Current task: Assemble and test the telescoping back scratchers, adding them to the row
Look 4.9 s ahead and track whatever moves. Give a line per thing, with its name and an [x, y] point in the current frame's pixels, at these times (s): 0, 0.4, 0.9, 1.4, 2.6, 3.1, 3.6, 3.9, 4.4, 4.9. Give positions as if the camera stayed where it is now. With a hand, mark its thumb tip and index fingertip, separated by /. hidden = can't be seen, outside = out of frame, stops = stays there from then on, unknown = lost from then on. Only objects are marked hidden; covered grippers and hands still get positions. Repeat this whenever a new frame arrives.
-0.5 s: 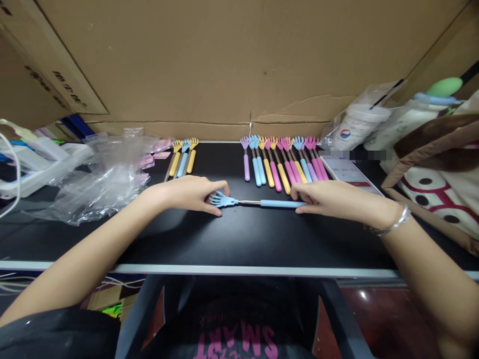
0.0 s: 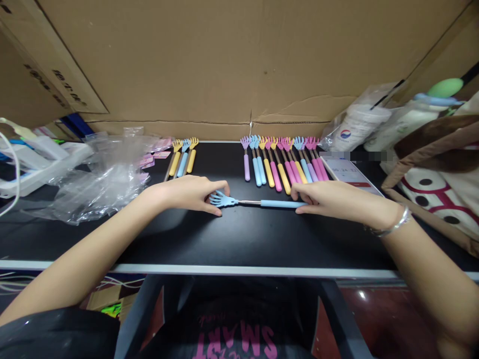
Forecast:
left hand: [221, 213]/[223, 198] [221, 213]/[224, 198] [222, 213]/[223, 198] [221, 214]/[221, 199] [222, 215]/[222, 198] [222, 215]/[222, 198] [223, 212]/[221, 198] [224, 210]/[223, 198] [228, 206]/[223, 198] [229, 206]/[223, 198]

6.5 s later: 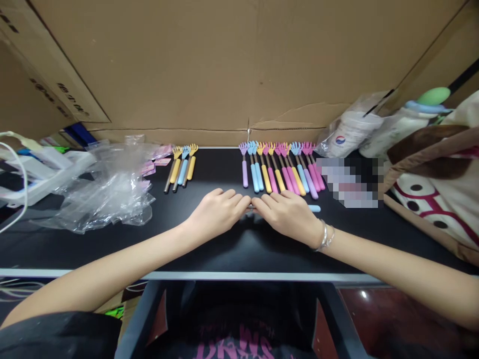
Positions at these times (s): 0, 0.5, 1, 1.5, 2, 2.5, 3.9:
blue telescoping back scratcher: [254, 207] [261, 197] [261, 183] [260, 189] [266, 180] [265, 202] [265, 182]
left hand: [248, 206]/[237, 209] [203, 195]/[201, 193] [159, 182]/[154, 180] [158, 190]/[154, 185] [151, 183]/[149, 184] [228, 199]/[220, 202] [204, 183]/[194, 183]
right hand: [256, 206]/[264, 207] [304, 199]/[310, 195] [359, 188]/[366, 185] [356, 193]/[363, 190] [367, 183]/[379, 180] [290, 203]/[292, 202] [311, 180]/[320, 187]

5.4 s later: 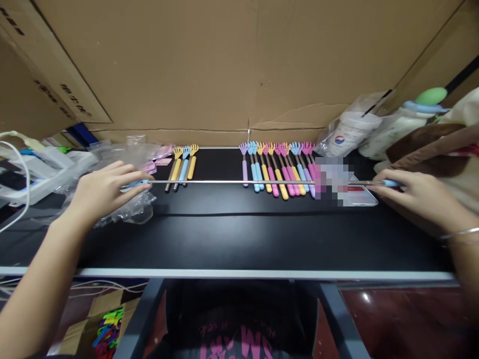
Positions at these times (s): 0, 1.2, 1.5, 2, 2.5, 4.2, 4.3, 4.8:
blue telescoping back scratcher: [266, 182] [262, 175] [249, 175] [255, 189] [257, 192] [256, 204] [256, 206] [261, 189]
left hand: [149, 184]/[147, 180] [120, 167]/[108, 160] [147, 168]/[135, 162] [194, 185]/[186, 176] [216, 193]/[211, 184] [240, 203]/[235, 202] [243, 206]/[237, 204] [186, 189]/[183, 188]
right hand: [371, 189]/[374, 186] [396, 166]/[409, 163] [363, 170]/[366, 166] [320, 189]/[313, 189] [301, 195]/[293, 195] [269, 204]/[274, 202] [261, 205]/[267, 206] [320, 191]/[331, 191]

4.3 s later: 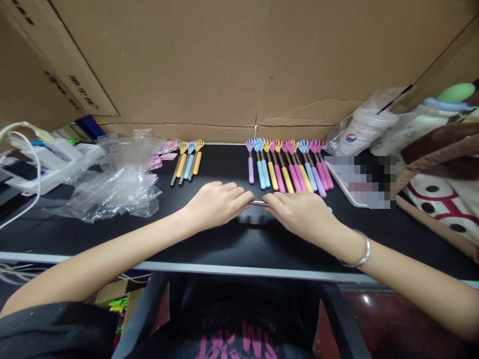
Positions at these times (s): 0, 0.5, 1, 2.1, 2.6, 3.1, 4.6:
blue telescoping back scratcher: [262, 203] [268, 186] [269, 177] [269, 191] [264, 202] [271, 180] [272, 181]
left hand: [250, 203]/[243, 201] [192, 184]/[188, 183] [148, 173]/[142, 180] [229, 190]/[220, 193] [255, 202]/[245, 204] [201, 177]/[192, 177] [213, 177]/[205, 180]
right hand: [268, 203]/[274, 204] [329, 190]/[340, 191] unknown

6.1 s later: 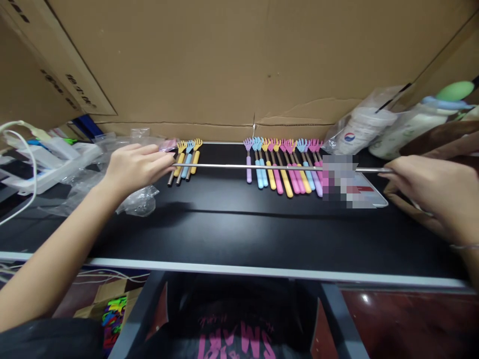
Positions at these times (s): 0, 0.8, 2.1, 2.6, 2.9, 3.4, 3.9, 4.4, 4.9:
blue telescoping back scratcher: [280, 168] [276, 171] [274, 190] [271, 193] [273, 182] [278, 174] [280, 175] [280, 174] [275, 173]
left hand: [174, 167]/[162, 166] [160, 167]/[146, 167] [251, 193]/[239, 191] [263, 194]/[249, 192] [212, 180]/[199, 181] [179, 171]/[167, 171] [179, 172]/[166, 172] [172, 172]/[159, 171] [159, 170]/[147, 169]
right hand: [378, 177]/[388, 178] [385, 178]/[392, 177] [279, 190]/[283, 192] [271, 193]/[275, 194] [319, 185]/[325, 186] [372, 184]/[381, 186] [378, 183]/[387, 185] [383, 180]/[391, 184] [391, 181]/[395, 181]

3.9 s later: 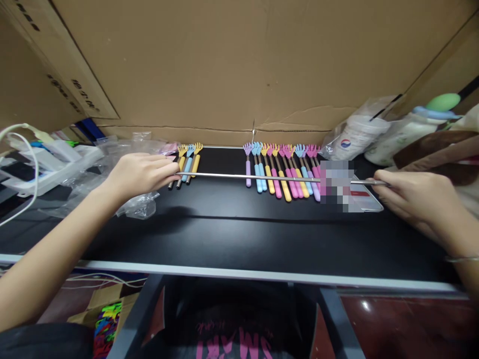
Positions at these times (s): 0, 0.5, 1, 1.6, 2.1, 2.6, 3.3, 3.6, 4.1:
blue telescoping back scratcher: [278, 178] [278, 178] [274, 177] [268, 176] [272, 180] [271, 193] [271, 179] [278, 175] [274, 175]
left hand: [180, 176]/[167, 175] [173, 175]/[160, 174] [160, 172]/[148, 172] [158, 167]/[149, 168] [219, 178]/[206, 180] [254, 197]/[239, 197] [221, 179]/[209, 180] [167, 168]/[155, 169] [158, 170]/[146, 170]
right hand: [373, 187]/[382, 190] [378, 185]/[386, 188] [386, 186]/[390, 186] [379, 184]/[386, 185] [324, 185]/[327, 184] [287, 194]/[288, 192] [315, 181]/[322, 182] [383, 180]/[393, 183] [384, 183]/[394, 184]

